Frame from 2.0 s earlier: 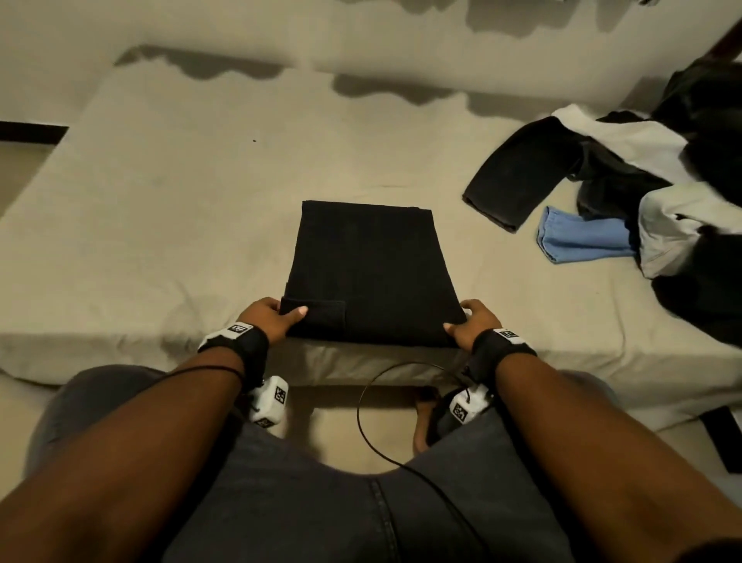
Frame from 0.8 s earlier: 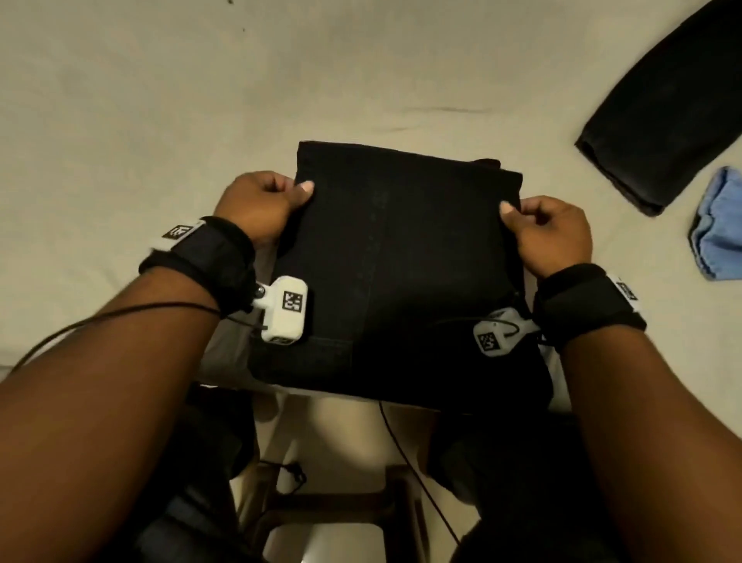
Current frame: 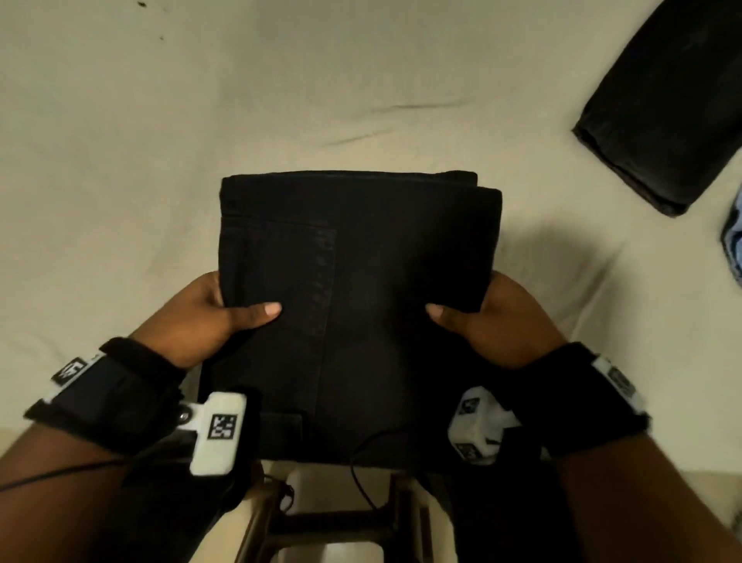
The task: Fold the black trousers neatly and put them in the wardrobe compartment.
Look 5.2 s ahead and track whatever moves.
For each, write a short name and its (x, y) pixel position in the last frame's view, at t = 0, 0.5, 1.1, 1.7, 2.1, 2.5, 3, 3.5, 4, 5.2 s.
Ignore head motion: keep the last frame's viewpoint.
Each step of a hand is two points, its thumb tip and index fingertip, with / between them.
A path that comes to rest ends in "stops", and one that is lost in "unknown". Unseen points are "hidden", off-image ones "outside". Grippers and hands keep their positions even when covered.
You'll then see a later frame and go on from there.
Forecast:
folded black trousers: (354, 316) (266, 319) hidden hidden hidden hidden hidden hidden hidden hidden
left hand: (277, 308)/(285, 284) (43, 320)/(59, 261) unknown
right hand: (427, 302)/(429, 277) (421, 306)/(466, 212) unknown

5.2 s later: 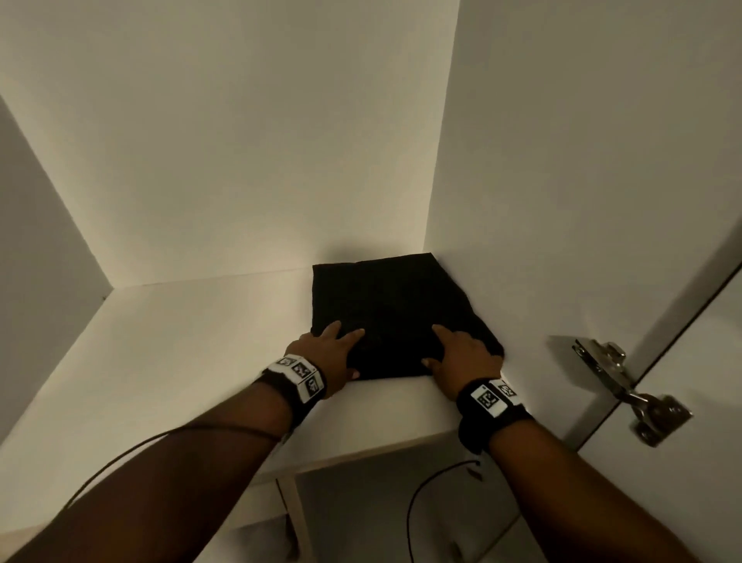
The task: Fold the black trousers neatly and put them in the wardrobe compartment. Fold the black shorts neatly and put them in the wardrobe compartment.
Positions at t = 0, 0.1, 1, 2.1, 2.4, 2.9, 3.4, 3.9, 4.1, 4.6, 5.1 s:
folded black trousers: (394, 316) (393, 308) (388, 295) (386, 305) (386, 305) hidden hidden hidden hidden hidden hidden
left hand: (359, 371)/(361, 326) (358, 358)/(362, 316) (359, 344)/(356, 305) outside/(345, 516) outside outside unknown
right hand: (424, 357)/(437, 322) (423, 354)/(434, 317) (405, 353)/(430, 305) outside/(429, 535) outside unknown

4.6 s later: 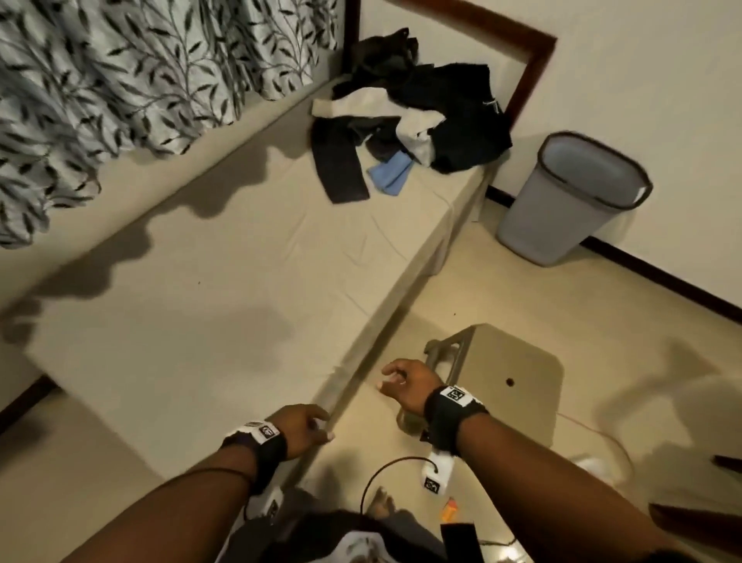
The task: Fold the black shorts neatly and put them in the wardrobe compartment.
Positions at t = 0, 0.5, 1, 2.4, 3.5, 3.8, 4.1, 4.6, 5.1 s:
black drawstring shorts: (461, 116) (461, 116) (461, 116) (347, 166) (336, 92) (318, 99) (280, 76) (238, 70) (277, 104)
left hand: (330, 435)/(325, 419) (367, 270)/(358, 269) (386, 152)/(388, 151) (382, 142)/(371, 139) outside outside outside outside outside
right hand: (376, 383)/(380, 376) (435, 259)/(439, 256) (451, 180)/(451, 184) (409, 61)/(398, 58) outside (359, 69)/(340, 37) (339, 63)/(335, 58) (287, 46)/(279, 6) outside

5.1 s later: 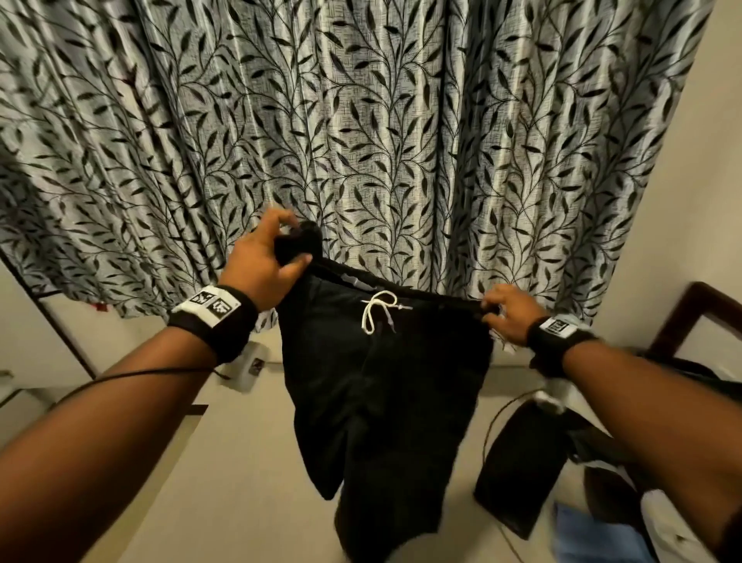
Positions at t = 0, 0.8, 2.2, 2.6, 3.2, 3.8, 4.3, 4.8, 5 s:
black drawstring shorts: (383, 389) (420, 330) (426, 371) (418, 362) (411, 511) (406, 535) outside outside outside
left hand: (310, 256)/(300, 231) (288, 271)/(274, 263) (346, 309)/(345, 280) (378, 307)/(375, 300) outside/(311, 548) outside outside (312, 527)/(293, 526) (307, 526)/(299, 533)
right hand: (483, 321)/(486, 318) (573, 234)/(589, 236) (444, 244)/(432, 219) (491, 310)/(473, 296) outside (477, 514)/(485, 513) outside outside/(472, 558) outside

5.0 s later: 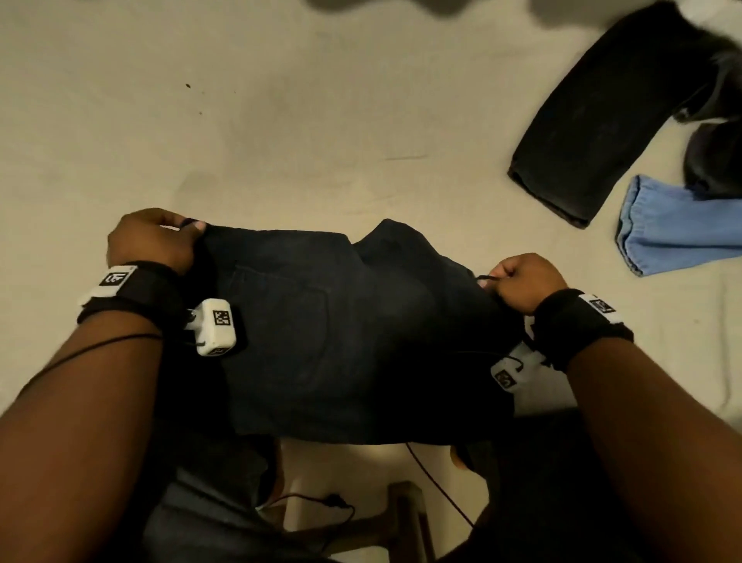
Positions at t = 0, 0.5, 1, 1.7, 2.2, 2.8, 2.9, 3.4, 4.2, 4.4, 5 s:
black drawstring shorts: (342, 334) (336, 337) (329, 362) (316, 395) (319, 388) (353, 338) (359, 356) (366, 382) (370, 344) stops
left hand: (199, 220)/(187, 232) (184, 230)/(165, 235) (185, 339)/(157, 356) (168, 381)/(133, 385) (156, 335)/(150, 336) (141, 299)/(144, 276) (207, 362)/(191, 363) (212, 362)/(166, 346) (224, 236)/(212, 243) (287, 243)/(258, 202) (371, 370)/(355, 268)
right hand: (490, 283)/(496, 293) (509, 290)/(513, 297) (484, 338)/(529, 316) (459, 420)/(480, 422) (442, 450)/(453, 382) (590, 351)/(607, 325) (546, 384)/(546, 358) (517, 388)/(548, 353) (526, 276)/(534, 292) (508, 256)/(518, 230) (394, 356)/(432, 260)

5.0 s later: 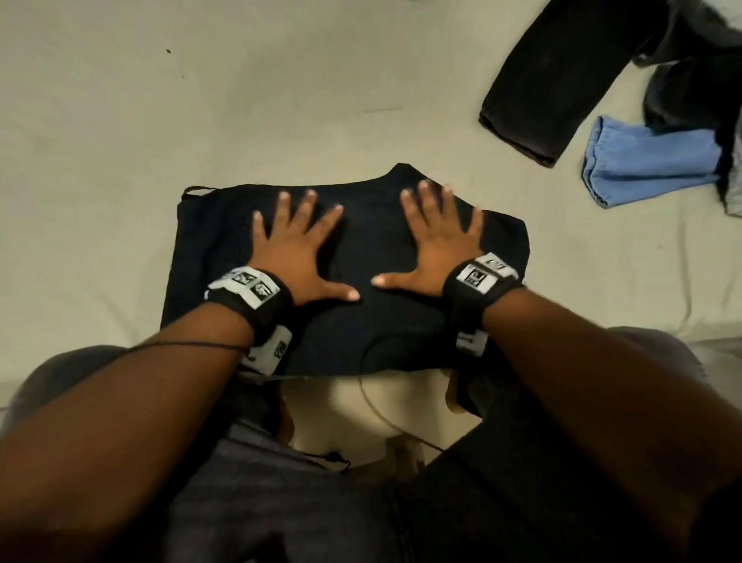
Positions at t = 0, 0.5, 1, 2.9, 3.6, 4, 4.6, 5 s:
black drawstring shorts: (351, 276) (351, 276) (347, 283) (336, 245) (346, 246) (359, 280) (363, 276) (363, 275)
left hand: (356, 296)/(337, 205) (285, 369)/(227, 282) (234, 357)/(254, 344) (61, 207)/(103, 210) (183, 269)/(179, 288) (215, 261)/(185, 262) (214, 169)/(212, 180) (251, 196)/(235, 202)
right hand: (377, 282)/(408, 195) (454, 328)/(522, 283) (484, 355)/(475, 356) (616, 219)/(580, 214) (502, 277)/(507, 291) (507, 270)/(529, 270) (510, 193)/(515, 198) (512, 188)/(514, 190)

